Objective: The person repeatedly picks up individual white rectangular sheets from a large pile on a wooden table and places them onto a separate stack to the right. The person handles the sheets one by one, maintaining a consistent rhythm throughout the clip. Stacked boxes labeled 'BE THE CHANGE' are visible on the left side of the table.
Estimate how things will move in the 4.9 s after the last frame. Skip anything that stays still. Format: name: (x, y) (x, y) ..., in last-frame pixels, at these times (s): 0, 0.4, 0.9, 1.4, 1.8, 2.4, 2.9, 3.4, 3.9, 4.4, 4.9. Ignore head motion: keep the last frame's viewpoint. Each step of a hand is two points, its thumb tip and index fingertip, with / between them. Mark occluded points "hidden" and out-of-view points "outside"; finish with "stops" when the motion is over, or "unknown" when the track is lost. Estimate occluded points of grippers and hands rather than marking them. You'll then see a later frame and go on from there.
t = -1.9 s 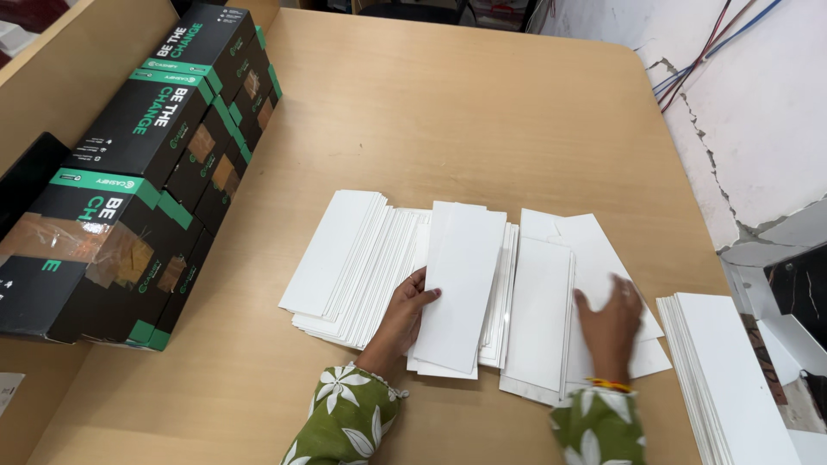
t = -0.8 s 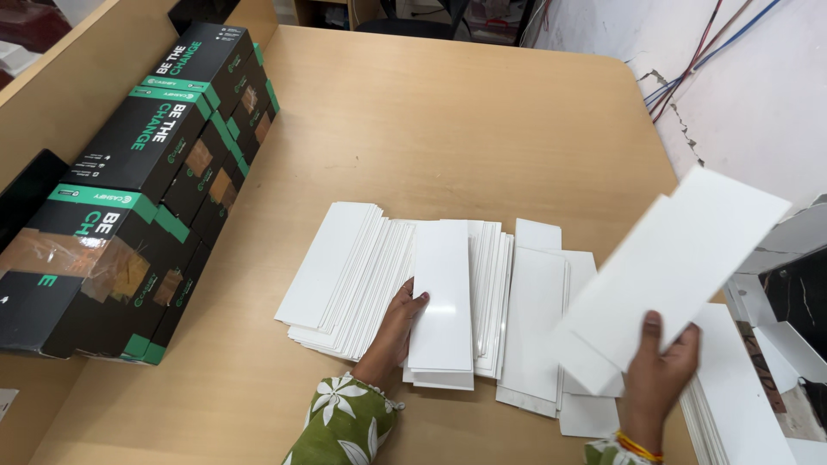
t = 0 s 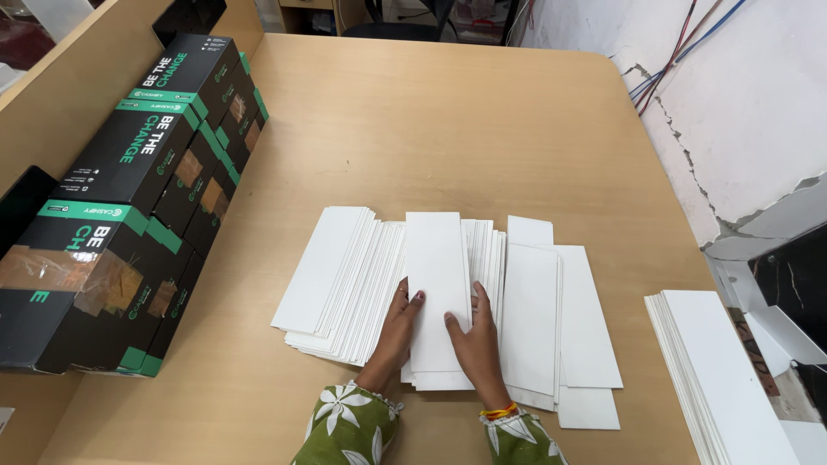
bunch of white rectangular sheets: (437, 294) (464, 273) (457, 293) (456, 294) (460, 280) (451, 284) (429, 318) (427, 308) (443, 325) (439, 334) (428, 317)
left hand: (421, 294)/(417, 276) (430, 299)/(425, 265) (431, 302)/(417, 270) (428, 302)/(427, 281) (429, 301)/(429, 284) (413, 278)/(453, 278) (414, 287)/(463, 288) (416, 284)/(459, 287) (439, 288)/(484, 320) (439, 287)/(474, 321) (403, 286)/(455, 288)
right hand: (448, 311)/(474, 284) (481, 305)/(489, 280) (475, 304)/(476, 275) (471, 303)/(466, 299) (471, 302)/(463, 306) (472, 311)/(456, 310) (429, 372)/(457, 338) (409, 364)/(439, 321) (488, 273)/(505, 247) (470, 273)/(485, 253) (415, 367)/(452, 321)

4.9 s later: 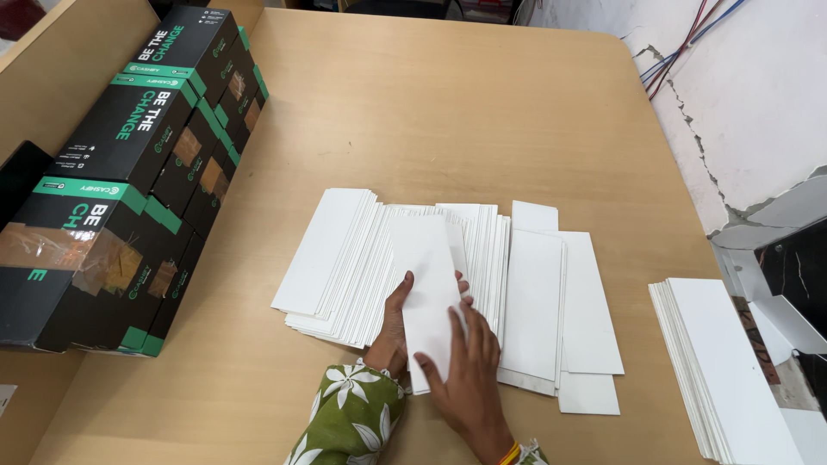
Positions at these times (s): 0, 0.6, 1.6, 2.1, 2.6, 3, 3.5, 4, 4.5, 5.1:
bunch of white rectangular sheets: (430, 304) (433, 292) (452, 280) (447, 289) (450, 291) (626, 309) (766, 357) (728, 350) (728, 352) (726, 357)
left hand: (406, 273)/(458, 275) (452, 338)/(464, 270) (444, 284)/(467, 258) (440, 292)/(466, 278) (444, 299)/(467, 278) (430, 277)/(459, 270) (430, 278)/(455, 273) (432, 283)/(456, 276) stops
right hand: (417, 353)/(455, 308) (429, 358)/(465, 293) (452, 341)/(485, 291) (448, 330)/(475, 300) (455, 327)/(479, 298) (603, 349)/(650, 330) (727, 391)/(795, 394) (700, 384)/(763, 384) (693, 384)/(758, 388) (686, 405)/(806, 398)

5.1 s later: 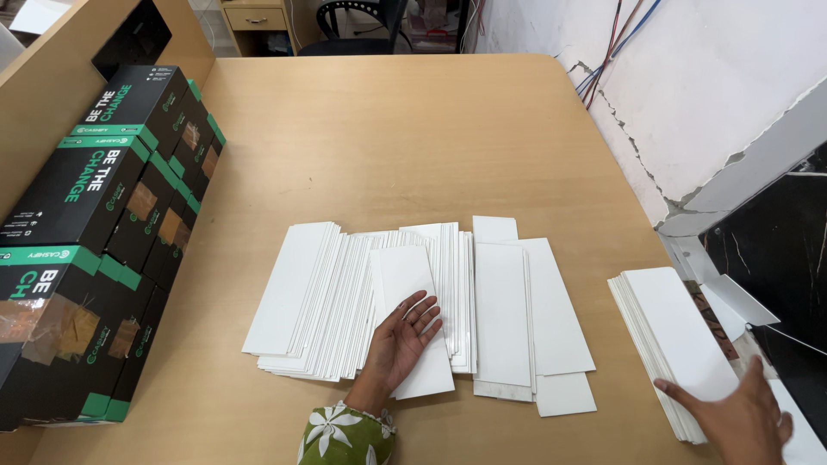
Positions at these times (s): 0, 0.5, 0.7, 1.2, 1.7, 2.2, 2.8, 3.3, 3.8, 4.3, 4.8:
bunch of white rectangular sheets: (287, 287) (287, 287) (287, 287) (287, 287) (306, 286) (303, 284) (365, 287) (350, 304) (399, 285) (426, 283) (432, 301)
left hand: (404, 303)/(425, 293) (403, 303)/(424, 294) (408, 305)/(427, 294) (322, 287)/(286, 266) (337, 313)/(295, 291) (307, 318)/(292, 301) (379, 334)/(354, 305) (341, 327)/(333, 303) (370, 326)/(354, 292) (396, 324)/(392, 294) (407, 329)/(388, 291)
right hand: (658, 388)/(761, 365) (664, 400)/(761, 392) (654, 373)/(737, 351) (436, 366)/(452, 326) (404, 388)/(421, 336) (404, 390)/(421, 337) (405, 389)/(422, 337) (417, 381)/(438, 332) (435, 332)/(442, 302) (437, 322)/(448, 294) (438, 327)/(445, 301)

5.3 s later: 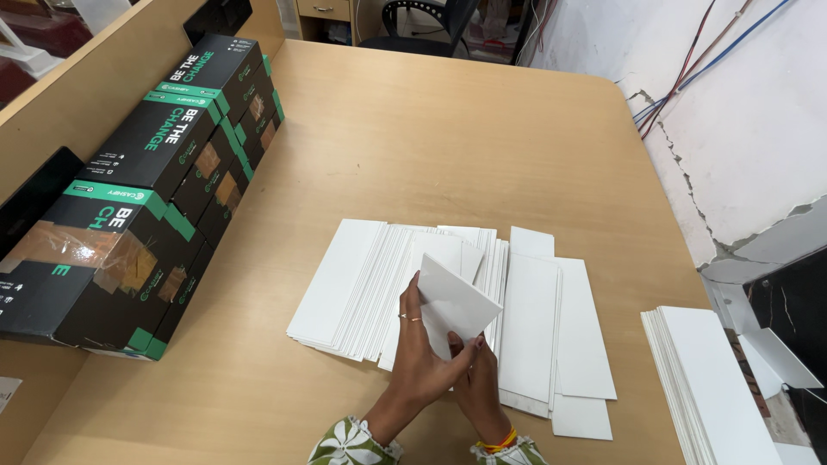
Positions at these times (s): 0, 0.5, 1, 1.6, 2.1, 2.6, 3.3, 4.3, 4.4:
bunch of white rectangular sheets: (455, 310) (441, 300) (467, 326) (707, 379) (740, 403) (716, 376) (722, 392) stops
bunch of white rectangular sheets: hidden hidden hidden (434, 298) (434, 298) (434, 298) (434, 298) (403, 308) (413, 316)
left hand: (477, 342)/(414, 272) (466, 338)/(405, 264) (481, 382)/(474, 291) (472, 342)/(459, 296) (473, 341)/(459, 297) unknown
right hand: (454, 344)/(454, 331) (457, 351)/(453, 333) (470, 399)/(477, 329) (680, 425)/(755, 421) (709, 443)/(782, 457) (694, 412)/(755, 417) (565, 359)/(576, 348) (443, 349)/(456, 333) (443, 344)/(453, 326)

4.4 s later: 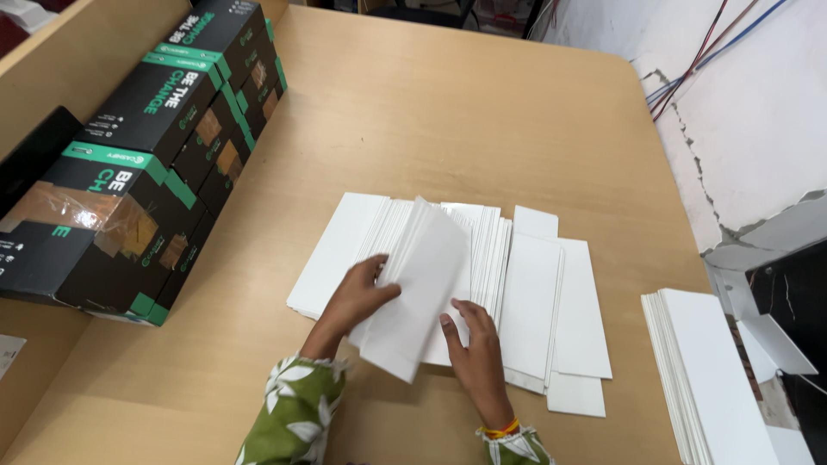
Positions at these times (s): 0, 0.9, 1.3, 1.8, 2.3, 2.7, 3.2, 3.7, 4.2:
bunch of white rectangular sheets: (413, 291) (469, 284) (470, 281) (473, 282) (442, 301) (442, 296) (441, 296) (439, 283) (460, 302)
left hand: (397, 289)/(388, 258) (435, 296)/(441, 276) (434, 299)/(438, 281) (441, 284)/(465, 270) (428, 262)/(473, 281) (428, 260)/(474, 278) (426, 260)/(470, 272) (461, 345)/(469, 267) (473, 363)/(484, 278)
right hand: (443, 318)/(454, 301) (485, 304)/(482, 300) (485, 305)/(477, 312) (495, 305)/(486, 297) (471, 331)/(488, 314) (430, 375)/(442, 333) (430, 374)/(453, 322) (434, 365)/(477, 290) (447, 360)/(473, 290)

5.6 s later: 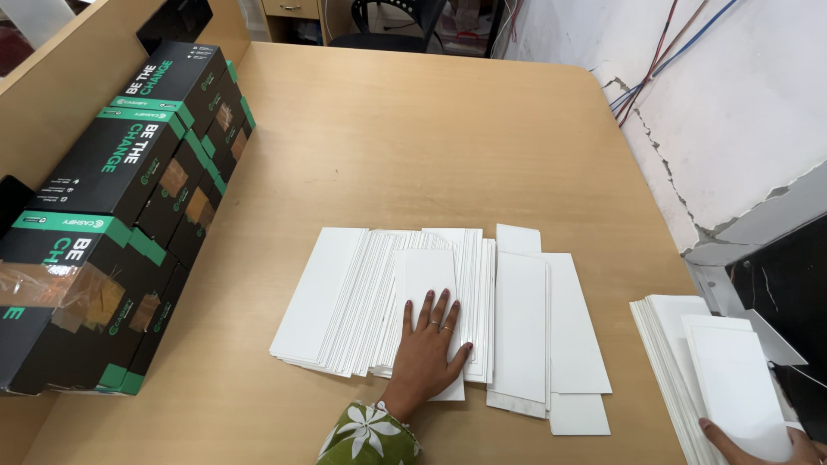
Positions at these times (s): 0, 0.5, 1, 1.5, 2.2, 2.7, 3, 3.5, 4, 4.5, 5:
bunch of white rectangular sheets: (737, 387) (709, 377) (712, 376) (714, 377) (719, 390) (718, 379) (708, 360) (712, 362) (731, 370) (726, 365) (717, 357)
left hand: (467, 346)/(453, 303) (467, 345)/(453, 302) (467, 342)/(453, 300) (467, 341)/(452, 299) (470, 340)/(455, 297) (468, 340)/(454, 299) (469, 340)/(455, 298) (469, 337)/(455, 297) (628, 292)/(650, 287) (651, 290)/(665, 277) (672, 304)/(666, 279)
right hand: (714, 458)/(730, 414) (686, 430)/(697, 397) (689, 441)/(692, 404) (696, 445)/(708, 403) (695, 421)/(764, 406) (685, 406)/(761, 398) (677, 387)/(743, 371) (700, 399)/(798, 402) outside outside (719, 380)/(786, 395)

